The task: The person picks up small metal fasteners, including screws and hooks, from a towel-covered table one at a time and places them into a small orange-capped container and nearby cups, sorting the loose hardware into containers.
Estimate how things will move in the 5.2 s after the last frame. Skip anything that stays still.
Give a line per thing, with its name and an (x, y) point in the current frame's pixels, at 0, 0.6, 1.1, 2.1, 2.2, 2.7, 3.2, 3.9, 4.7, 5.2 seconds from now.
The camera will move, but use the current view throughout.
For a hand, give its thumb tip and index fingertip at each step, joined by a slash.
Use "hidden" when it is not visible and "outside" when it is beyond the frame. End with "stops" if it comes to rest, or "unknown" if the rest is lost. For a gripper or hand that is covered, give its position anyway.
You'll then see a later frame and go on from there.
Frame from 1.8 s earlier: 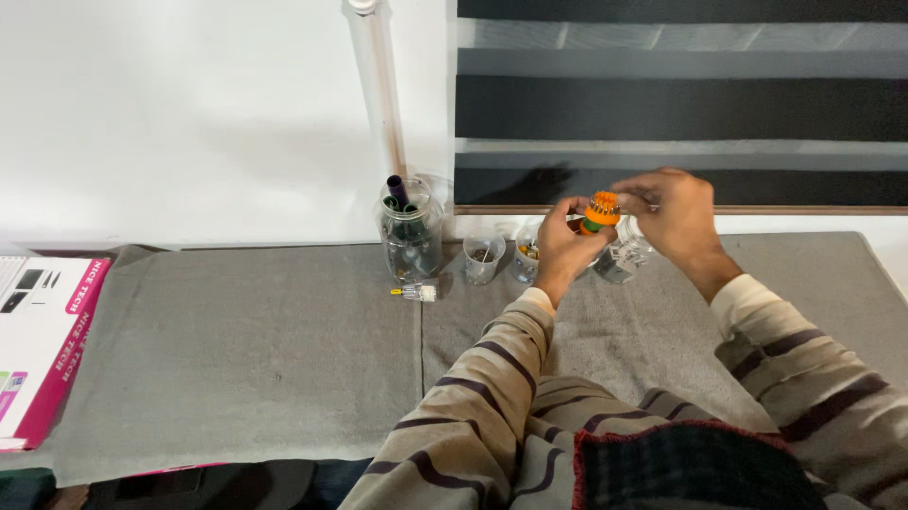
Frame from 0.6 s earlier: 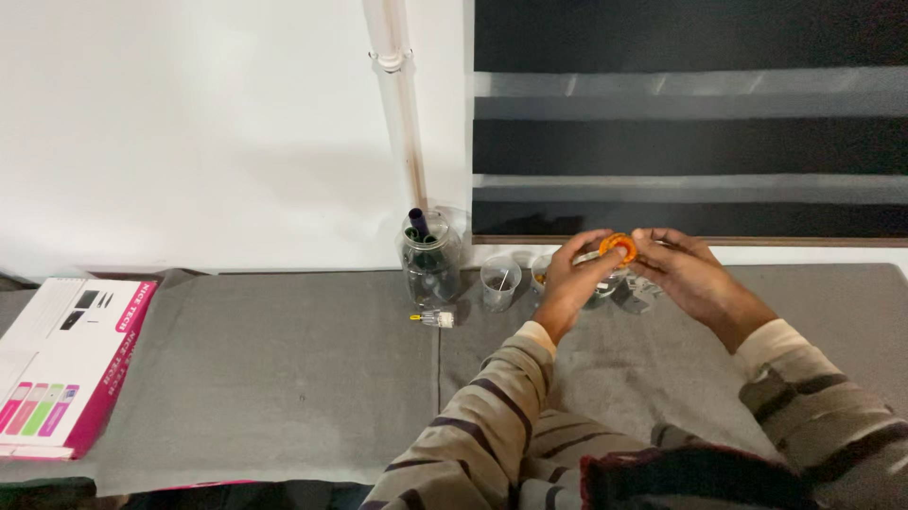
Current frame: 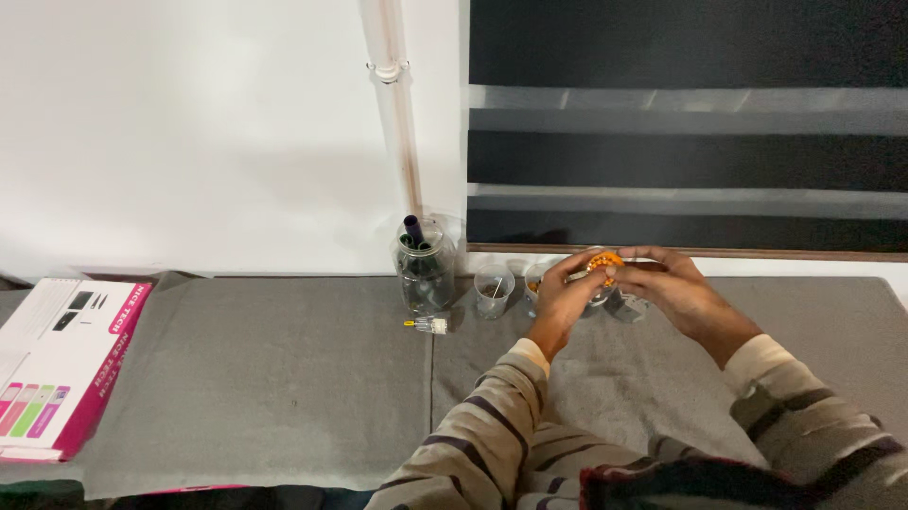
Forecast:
orange and green screwdriver bit holder: (604, 266) (560, 255) (545, 249) (561, 232) (560, 233) (555, 243) (555, 250) (561, 242) (542, 316) (540, 354)
left hand: (607, 268)/(602, 253) (549, 249)/(542, 244) (535, 250)/(526, 242) (562, 244)/(542, 219) (558, 245)/(531, 223) (546, 247)/(535, 224) (554, 229)/(548, 240) (542, 226)/(543, 237) (515, 310)/(527, 320) (452, 347)/(458, 319)
right hand: (618, 268)/(620, 255) (584, 244)/(570, 249) (571, 241)/(556, 241) (585, 235)/(575, 229) (585, 234)/(575, 228) (587, 231)/(559, 237) (583, 227)/(562, 241) (581, 227)/(561, 233) (538, 337)/(534, 309) (531, 372)/(533, 350)

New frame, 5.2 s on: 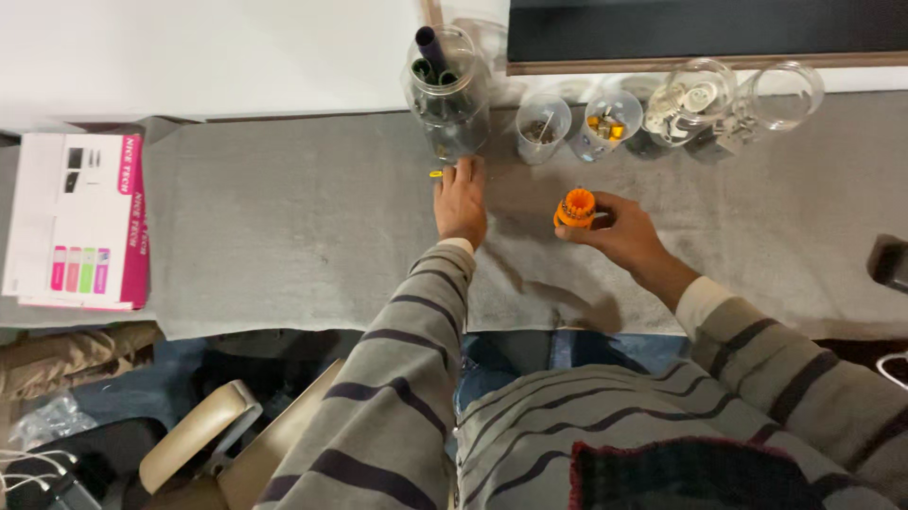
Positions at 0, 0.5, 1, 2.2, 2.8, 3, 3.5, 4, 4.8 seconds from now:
orange and green screwdriver bit holder: (576, 211) (587, 192) (624, 151) (643, 138) (635, 158) (625, 180) (582, 161) (562, 158) (564, 165)
clear plastic cap with yellow loop: (443, 174) (510, 186) (568, 131) (624, 76) (624, 103) (631, 120) (584, 138) (569, 138) (572, 150)
left hand: (472, 196)/(478, 162) (519, 199)/(512, 161) (585, 149)/(564, 119) (636, 101)/(608, 97) (644, 123)/(619, 111) (640, 150)/(617, 150) (609, 180)/(570, 155) (587, 179)/(551, 163) (576, 176)/(556, 156)
right hand: (561, 235)/(569, 204) (570, 217)/(583, 188) (598, 180)/(616, 131) (625, 155)/(632, 148) (615, 181)/(620, 165) (615, 196)/(612, 178) (576, 197)/(573, 180) (562, 193)/(551, 170) (582, 167)/(573, 143)

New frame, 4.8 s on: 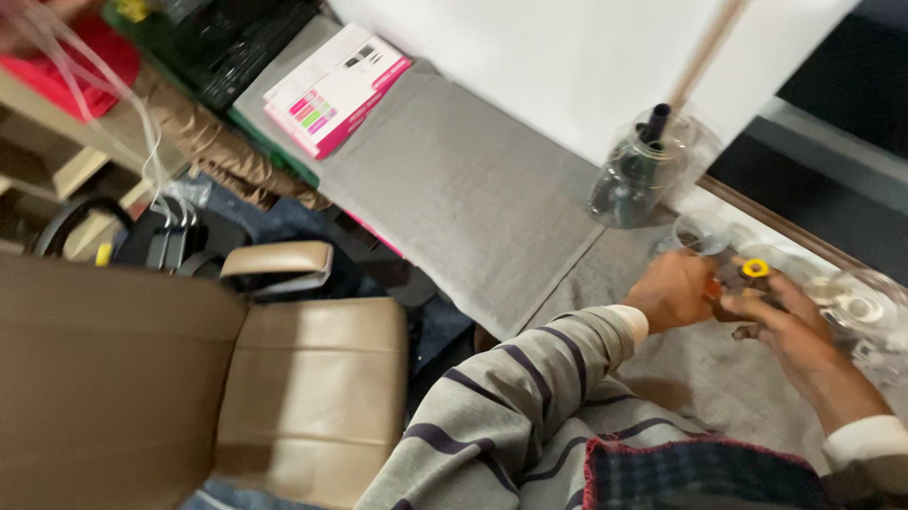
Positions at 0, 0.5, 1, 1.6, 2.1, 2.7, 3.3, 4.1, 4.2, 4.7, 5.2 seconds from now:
orange and green screwdriver bit holder: (714, 289) hidden hidden hidden hidden hidden (792, 283) (751, 287) (746, 287) (743, 323) (743, 323)
clear plastic cap with yellow loop: (738, 278) (791, 313) (786, 306) (769, 289) (779, 296) (796, 305) (814, 281) (776, 284) (764, 283) (761, 320) (761, 320)
left hand: (719, 305)/(712, 277) (708, 359)/(710, 336) (706, 366)/(714, 347) (705, 348)/(719, 330) (704, 351)/(713, 339) (713, 349)/(709, 332) (715, 312)/(705, 302) (725, 313)/(717, 307) (723, 309)/(717, 304) (734, 322)/(737, 319) (760, 364)/(765, 359)
right hand: (731, 301)/(733, 277) (740, 332)/(752, 331) (745, 345)/(746, 339) (725, 351)/(722, 347) (721, 354)/(720, 348) (732, 351)/(727, 348) (762, 311)/(755, 306) (719, 337)/(706, 336) (717, 334)/(702, 334) (751, 353)/(731, 346) (790, 371)/(775, 368)

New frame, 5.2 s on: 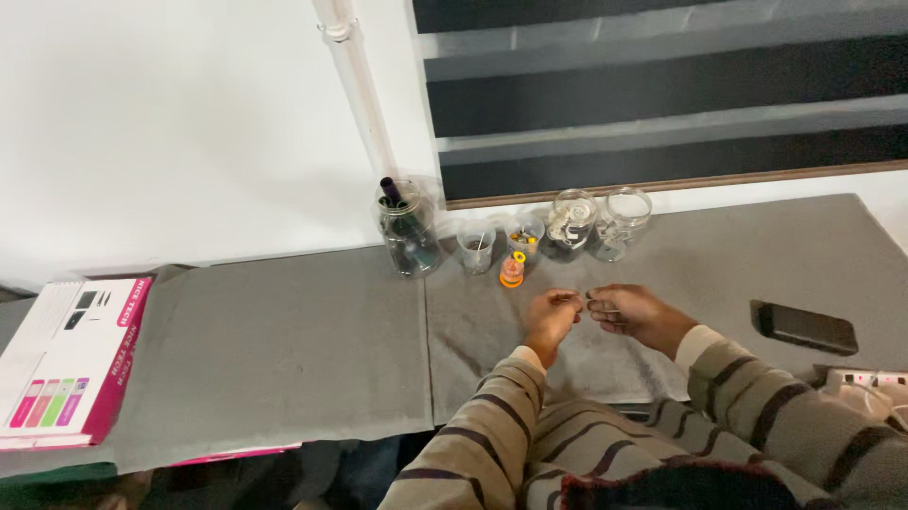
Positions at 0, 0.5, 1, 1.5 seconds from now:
left hand: (579, 301)/(579, 296) (581, 303)/(584, 301) (584, 299)/(585, 296) (562, 292)/(565, 286)
right hand: (594, 291)/(588, 297) (602, 294)/(600, 297) (612, 285)/(606, 288) (589, 284)/(581, 288)

